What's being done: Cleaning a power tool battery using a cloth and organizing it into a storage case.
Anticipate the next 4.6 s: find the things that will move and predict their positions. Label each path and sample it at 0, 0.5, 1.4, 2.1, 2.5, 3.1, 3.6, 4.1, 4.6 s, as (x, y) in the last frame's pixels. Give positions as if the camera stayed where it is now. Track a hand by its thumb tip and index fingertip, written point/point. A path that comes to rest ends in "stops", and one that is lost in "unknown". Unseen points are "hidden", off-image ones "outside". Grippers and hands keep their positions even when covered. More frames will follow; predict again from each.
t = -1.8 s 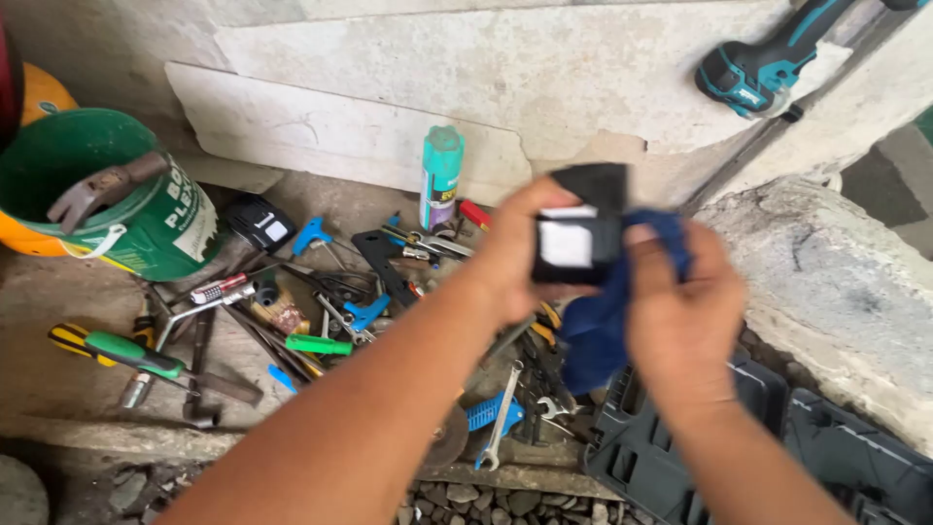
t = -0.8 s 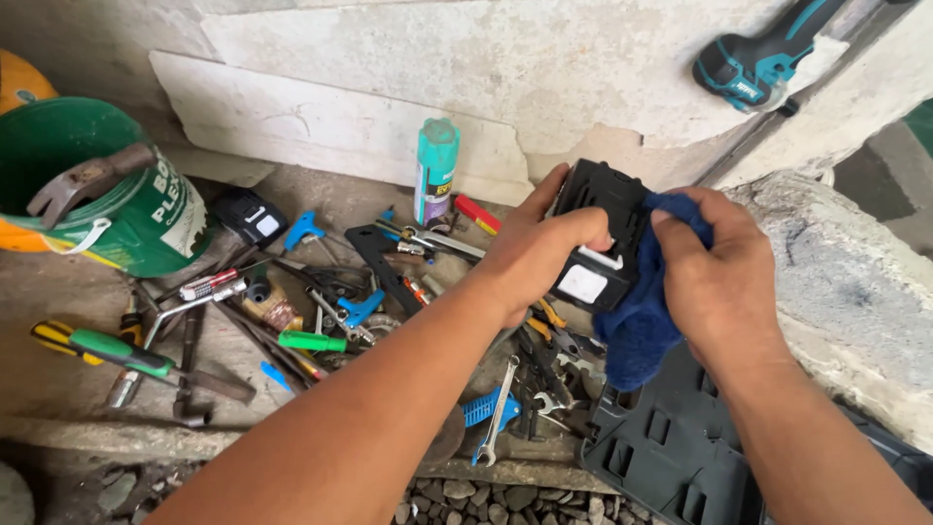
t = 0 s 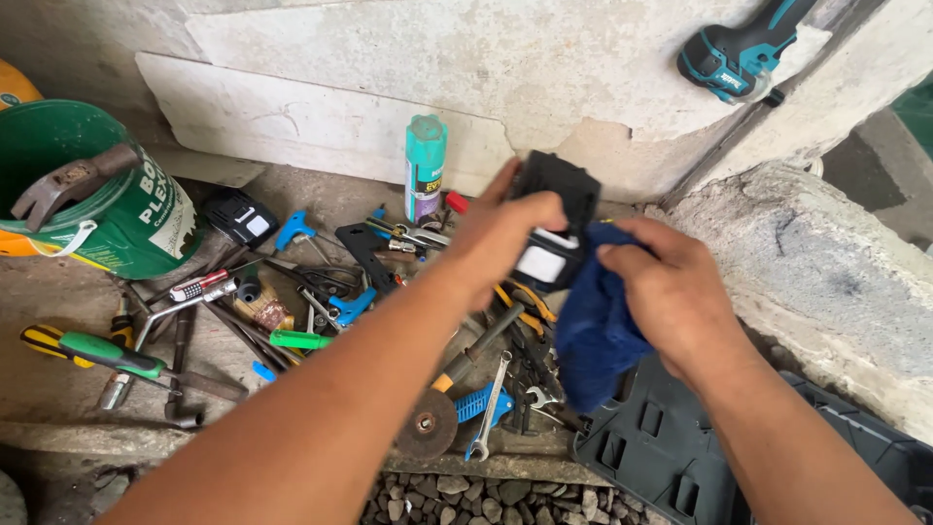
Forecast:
black power tool battery: (553, 219) (586, 220) (584, 194) (581, 206) (567, 224) (564, 251) (558, 253) (559, 241) (559, 217)
blue cloth: (598, 321) (612, 322) (565, 328) (612, 302) (654, 261) (630, 310) (624, 314) (598, 307) (583, 297)
left hand: (555, 216)/(525, 162) (602, 274)/(542, 158) (594, 209)/(544, 155) (582, 239)/(517, 156) (557, 256)/(552, 191) (556, 283)/(566, 214) (549, 289)/(564, 218) (560, 294)/(566, 210) (566, 278)/(574, 188)
right hand: (606, 253)/(596, 239) (640, 238)/(630, 232) (602, 255)/(590, 244) (649, 230)/(651, 229) (676, 220)/(674, 209) (620, 278)/(611, 258) (612, 283)/(605, 259) (579, 282)/(568, 263) (579, 253)/(581, 239)

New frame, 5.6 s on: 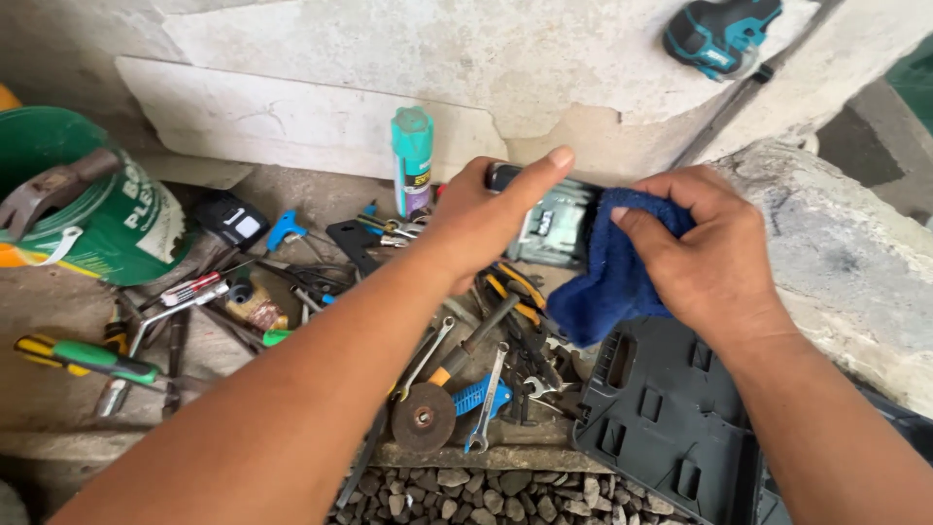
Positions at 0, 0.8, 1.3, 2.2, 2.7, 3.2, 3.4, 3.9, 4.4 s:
black power tool battery: (554, 219) (560, 205) (544, 203) (523, 101) (627, 1) (567, 21) (550, 26) outside outside
blue cloth: (612, 270) (595, 272) (575, 288) (570, 181) (669, 127) (612, 153) (605, 128) (662, 151) (613, 178)
left hand: (567, 159)/(527, 186) (556, 141)/(522, 168) (534, 141)/(520, 172) (566, 49)/(521, 65) outside/(621, 21) outside/(559, 13) outside/(567, 12) outside outside
right hand: (621, 218)/(628, 203) (618, 198)/(631, 199) (577, 242)/(597, 233) (649, 61)/(625, 58) outside (692, 6)/(677, 18) outside outside/(745, 16) (751, 17)/(663, 26)

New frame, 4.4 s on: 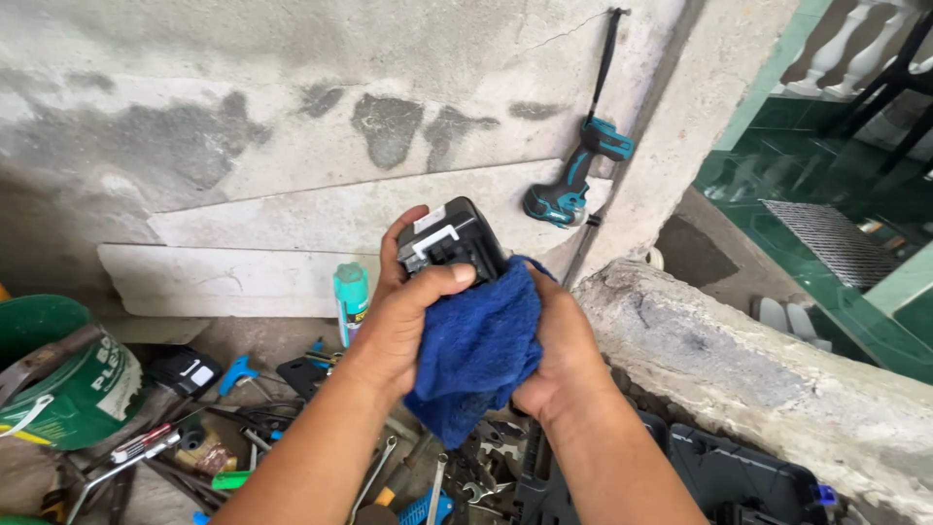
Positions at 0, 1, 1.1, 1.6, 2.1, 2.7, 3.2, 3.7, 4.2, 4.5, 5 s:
black power tool battery: (455, 251) (490, 258) (485, 250) (509, 271) (532, 277) (525, 302) (491, 302) (482, 330) (462, 313) (440, 289) (438, 287)
blue cloth: (474, 350) (496, 335) (475, 336) (525, 342) (556, 344) (560, 353) (641, 332) (522, 365) (494, 372) (500, 374) (536, 315)
left hand: (462, 273)/(429, 207) (495, 255)/(465, 236) (463, 239)/(447, 238) (499, 288)/(485, 249) (508, 291)/(532, 289) (525, 327)/(537, 299) (501, 370)/(488, 261) (495, 354)/(513, 292) (472, 324)/(474, 265) (447, 304)/(442, 253) (386, 249)/(449, 250)
right hand: (524, 264)/(483, 272) (533, 252)/(515, 251) (494, 280)/(501, 257) (588, 248)/(518, 254) (625, 255)/(561, 263) (630, 259)/(573, 276) (700, 261)/(636, 256) (545, 269)/(535, 282) (508, 277)/(506, 290) (531, 293)/(505, 264) (556, 267)/(552, 220)

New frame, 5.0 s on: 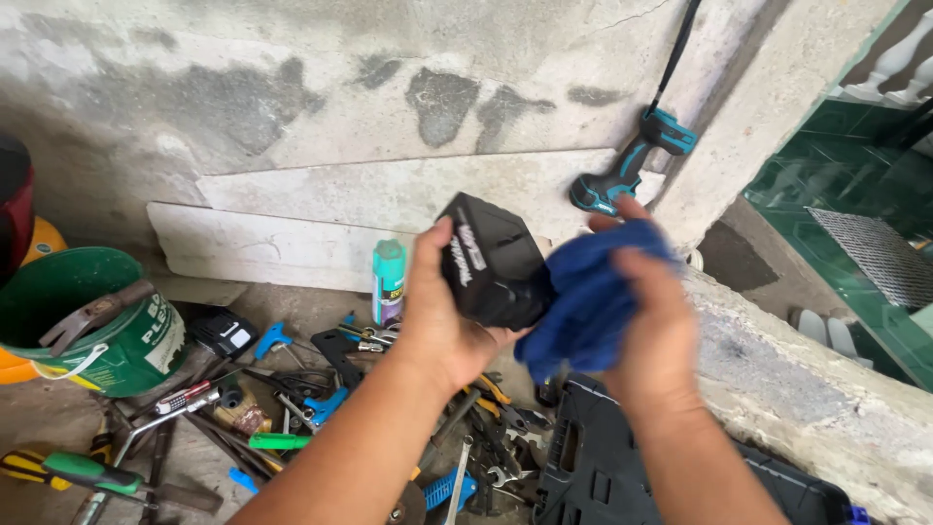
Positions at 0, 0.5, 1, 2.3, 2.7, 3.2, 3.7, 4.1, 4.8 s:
black power tool battery: (493, 262) (498, 240) (488, 262) outside outside outside outside outside outside
blue cloth: (595, 299) (529, 292) (513, 255) outside outside outside outside outside outside
left hand: (444, 220)/(505, 226) (496, 176)/(534, 209) (497, 194)/(547, 226) outside outside outside outside outside outside
right hand: (624, 249)/(617, 201) (528, 226)/(562, 172) (510, 200)/(550, 138) outside outside outside outside outside outside

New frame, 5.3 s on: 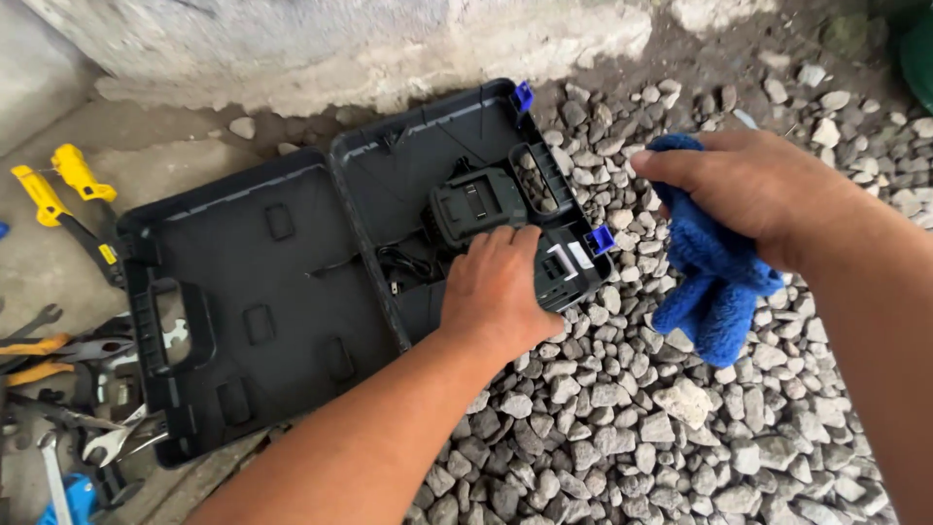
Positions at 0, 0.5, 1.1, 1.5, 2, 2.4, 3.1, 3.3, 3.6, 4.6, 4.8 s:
black power tool battery: (557, 271) (567, 254) (565, 258) (546, 269) (534, 272) (534, 272) (534, 272) hidden hidden hidden hidden
blue cloth: (711, 262) (650, 328) (634, 328) (631, 327) (639, 308) (582, 269) (5, 213) outside hidden hidden hidden
left hand: (551, 323)/(532, 236) (572, 302)/(550, 223) (572, 309)/(552, 221) (522, 320)/(505, 249) (516, 318)/(494, 235) (439, 310)/(414, 208) outside outside unknown
right hand: (635, 162)/(652, 190) (575, 262)/(589, 264) (584, 266)/(601, 264) (589, 269)/(598, 263) (575, 249)/(587, 244) (512, 185)/(529, 195) outside unknown

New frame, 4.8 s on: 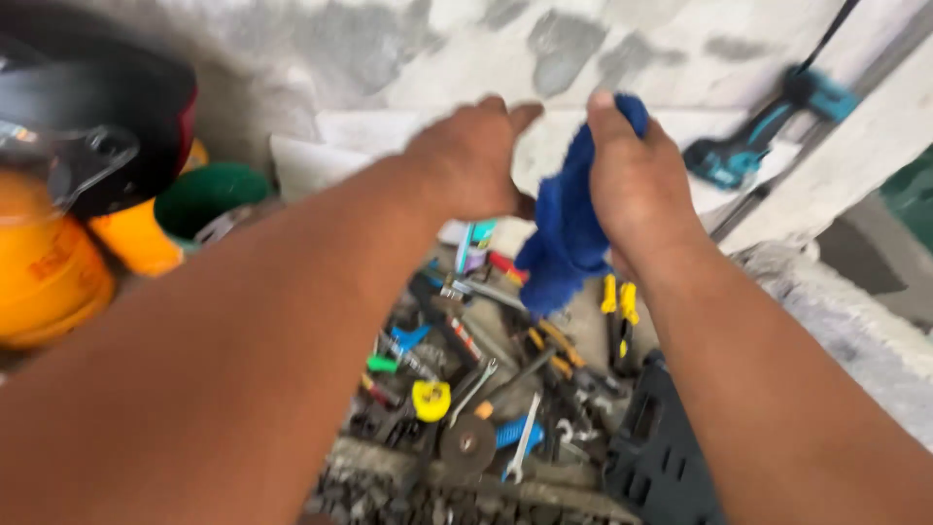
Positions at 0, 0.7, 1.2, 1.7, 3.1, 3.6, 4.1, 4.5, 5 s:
blue cloth: (569, 219) (368, 215) (348, 242) (322, 264) (330, 269) (325, 268) (327, 272) (347, 270) (343, 266)
black power tool battery marked 1: (314, 253) (314, 253) (314, 253) (314, 253) (300, 237) (282, 235) (284, 236) hidden hidden
left hand: (534, 225)/(535, 106) (352, 209)/(355, 143) (316, 252)/(308, 201) (297, 265)/(285, 234) (310, 254)/(320, 229) (298, 240)/(302, 224) (299, 231)/(301, 227) (337, 226)/(319, 222) (351, 237)/(327, 223)
right hand: (601, 93)/(590, 117) (370, 109)/(381, 131) (339, 164)/(354, 181) (314, 204)/(323, 216) (322, 218)/(325, 234) (320, 214)/(325, 229) (320, 216)/(328, 229) (344, 217)/(356, 231) (331, 215)/(339, 234)

